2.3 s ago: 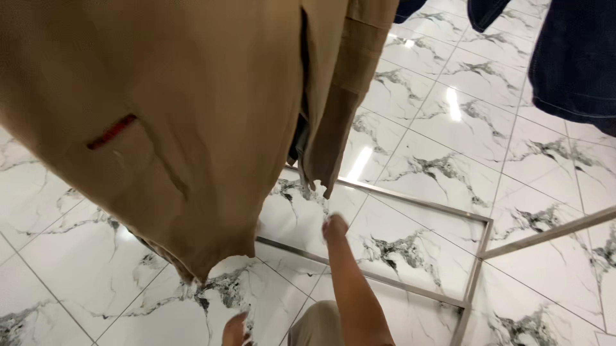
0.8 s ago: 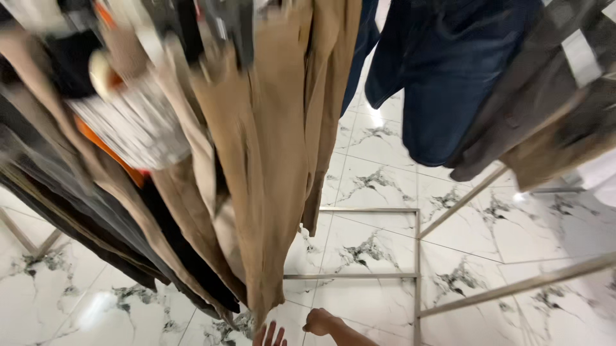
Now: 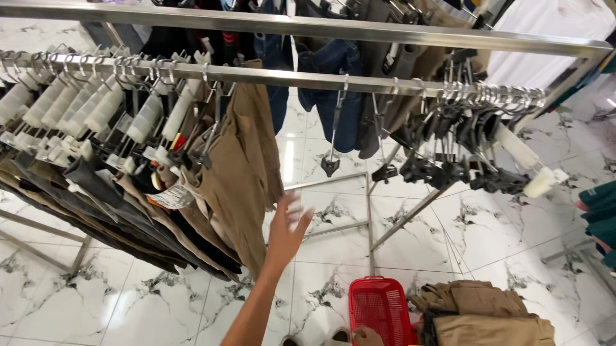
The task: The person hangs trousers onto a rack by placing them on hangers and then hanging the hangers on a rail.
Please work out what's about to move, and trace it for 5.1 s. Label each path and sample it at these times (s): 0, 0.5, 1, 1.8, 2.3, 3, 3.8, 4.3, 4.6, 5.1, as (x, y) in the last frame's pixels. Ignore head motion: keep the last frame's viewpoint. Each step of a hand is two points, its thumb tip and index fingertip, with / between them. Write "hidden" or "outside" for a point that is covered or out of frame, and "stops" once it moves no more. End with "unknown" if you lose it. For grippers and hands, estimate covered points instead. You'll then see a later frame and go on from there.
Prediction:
black clip hanger with metal hook: (338, 120) (329, 118) (296, 182) outside outside outside outside outside outside outside
khaki trousers with orange tags: (491, 332) (491, 332) (491, 332) (491, 332) (491, 332) (480, 329) (494, 334) outside outside outside
left hand: (308, 214)/(295, 194) (347, 148)/(343, 152) (306, 225)/(305, 231) outside outside outside/(544, 340) (527, 303)/(522, 303) outside/(467, 343) (522, 322)/(528, 309) outside

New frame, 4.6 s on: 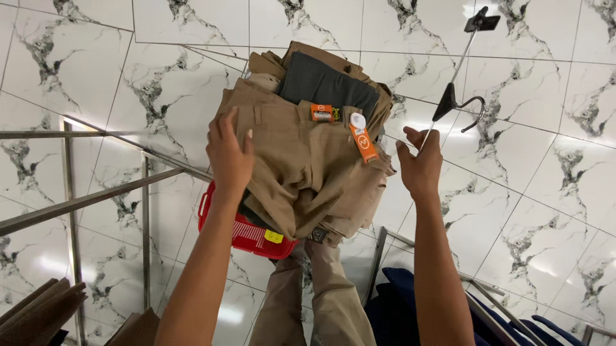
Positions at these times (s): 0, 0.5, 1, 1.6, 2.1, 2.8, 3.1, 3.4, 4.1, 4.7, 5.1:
black clip hanger with metal hook: (446, 102) (375, 122) (319, 123) (300, 116) (303, 115) (303, 98) (302, 99) (300, 94) (310, 83) (299, 87) (299, 88)
khaki trousers with orange tags: (296, 165) (295, 163) (297, 168) (298, 169) (302, 167) (300, 176) (298, 175) (297, 175) (301, 177) (296, 168) (299, 171)
left hand: (252, 134)/(240, 111) (325, 183)/(325, 158) (307, 167)/(295, 150) (252, 121)/(239, 122) (259, 121)/(251, 115) (264, 136)/(246, 125) (269, 139)/(248, 121) (268, 141)/(254, 125) (267, 144)/(258, 143) (266, 135)/(247, 123) (265, 134)/(245, 124)
right hand: (398, 142)/(416, 141) (369, 155)/(368, 161) (344, 135)/(345, 134) (345, 102)/(347, 99) (350, 102)/(349, 101) (254, 132)/(245, 112) (257, 127)/(243, 109) (259, 122)/(254, 109) (266, 107)/(253, 90) (263, 112)/(251, 101) (260, 109)/(249, 99)

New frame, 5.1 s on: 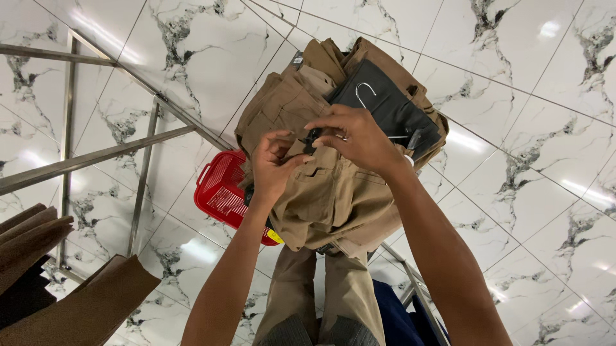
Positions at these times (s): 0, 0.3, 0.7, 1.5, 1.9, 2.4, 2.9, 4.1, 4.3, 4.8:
black clip hanger with metal hook: (367, 129) (362, 127) (340, 129) (345, 130) (350, 128) (353, 130) (353, 132) (347, 133) (360, 139) (359, 220)
khaki trousers with orange tags: (329, 198) (329, 199) (327, 188) (337, 191) (345, 192) (348, 194) (350, 195) (329, 191) (333, 193) (331, 211)
left hand: (307, 154)/(287, 135) (314, 150)/(291, 120) (281, 132)/(274, 122) (403, 140)/(405, 122) (412, 145)/(410, 133) (416, 143)/(415, 136) (417, 148)/(415, 141) (301, 131)/(283, 119) (303, 136)/(294, 129) (304, 221)/(313, 192)
right hand: (314, 137)/(305, 122) (307, 149)/(303, 105) (418, 136)/(417, 141) (400, 159)/(398, 161) (397, 162)/(392, 165) (403, 163)/(398, 162) (401, 164)/(403, 164) (397, 142)/(396, 140) (407, 156)/(409, 148) (384, 255)/(385, 233)

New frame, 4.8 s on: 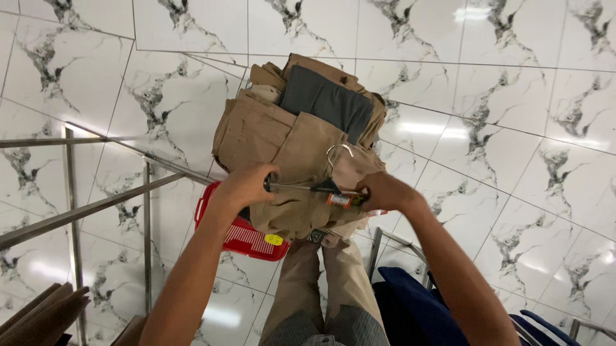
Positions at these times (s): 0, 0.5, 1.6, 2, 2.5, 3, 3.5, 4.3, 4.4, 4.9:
black clip hanger with metal hook: (325, 187) (323, 295) outside outside outside outside outside outside outside outside
khaki trousers with orange tags: (300, 187) (301, 233) outside outside outside outside outside outside outside outside
left hand: (277, 196)/(279, 174) (286, 313)/(289, 291) outside outside outside outside outside outside outside outside
right hand: (358, 213)/(355, 197) (349, 295)/(351, 290) outside outside outside outside outside outside outside outside

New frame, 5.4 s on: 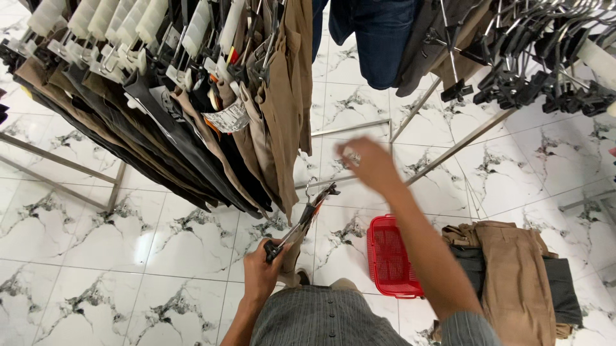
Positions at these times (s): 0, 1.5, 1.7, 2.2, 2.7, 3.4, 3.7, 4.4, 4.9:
black clip hanger with metal hook: (305, 217) (286, 32) (278, 39) (264, 35) (258, 41) hidden hidden hidden hidden
khaki trousers with orange tags: (298, 245) (314, 76) (304, 81) (291, 92) (279, 98) (272, 104) (261, 125) (262, 122) (225, 129)
left hand: (287, 247)/(282, 247) (289, 70)/(289, 90) (283, 87)/(282, 107) (256, 102)/(254, 111) (262, 110)/(246, 114) (278, 169)/(277, 179) (258, 169)/(262, 179) (252, 181)/(253, 198) (257, 216)/(255, 222)
right hand: (335, 152)/(337, 151) outside (367, 13)/outside (273, 72)/(274, 39) (270, 84)/(274, 51) (310, 91)/(306, 93) (298, 101)/(291, 99) (312, 112)/(315, 114) (314, 150)/(313, 150)

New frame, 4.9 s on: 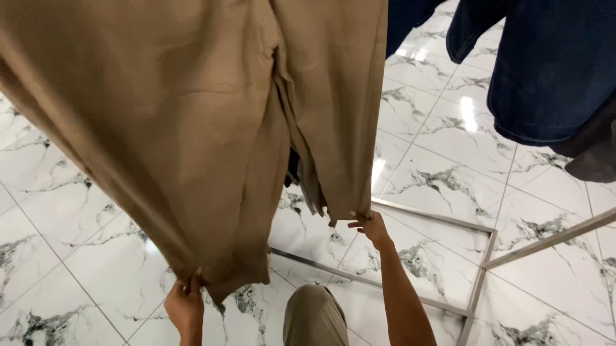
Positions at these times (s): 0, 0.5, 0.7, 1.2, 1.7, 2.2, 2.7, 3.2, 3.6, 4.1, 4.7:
khaki trousers with orange tags: (226, 115) (216, 125) (213, 122) (229, 130) (215, 146) (243, 132) (243, 138) (250, 159) (257, 178) (262, 184) (272, 187)
left hand: (197, 271)/(193, 277) (316, 198)/(300, 184) (311, 148)/(302, 145) (306, 190)/(304, 176) (321, 211)/(318, 215) (292, 267)/(287, 259) (215, 208)/(211, 223) (232, 238)/(225, 244) (240, 267)/(242, 266) (232, 266)/(238, 264) (262, 329)/(249, 304)
right hand: (350, 212)/(351, 212) (341, 129)/(340, 129) (344, 131)/(341, 142) (369, 148)/(364, 155) (348, 215)/(345, 216) (320, 215)/(312, 213) (279, 183)/(280, 185) (259, 224)/(264, 227) (274, 242)/(273, 246) (278, 243)/(277, 244) (283, 240)/(281, 239)

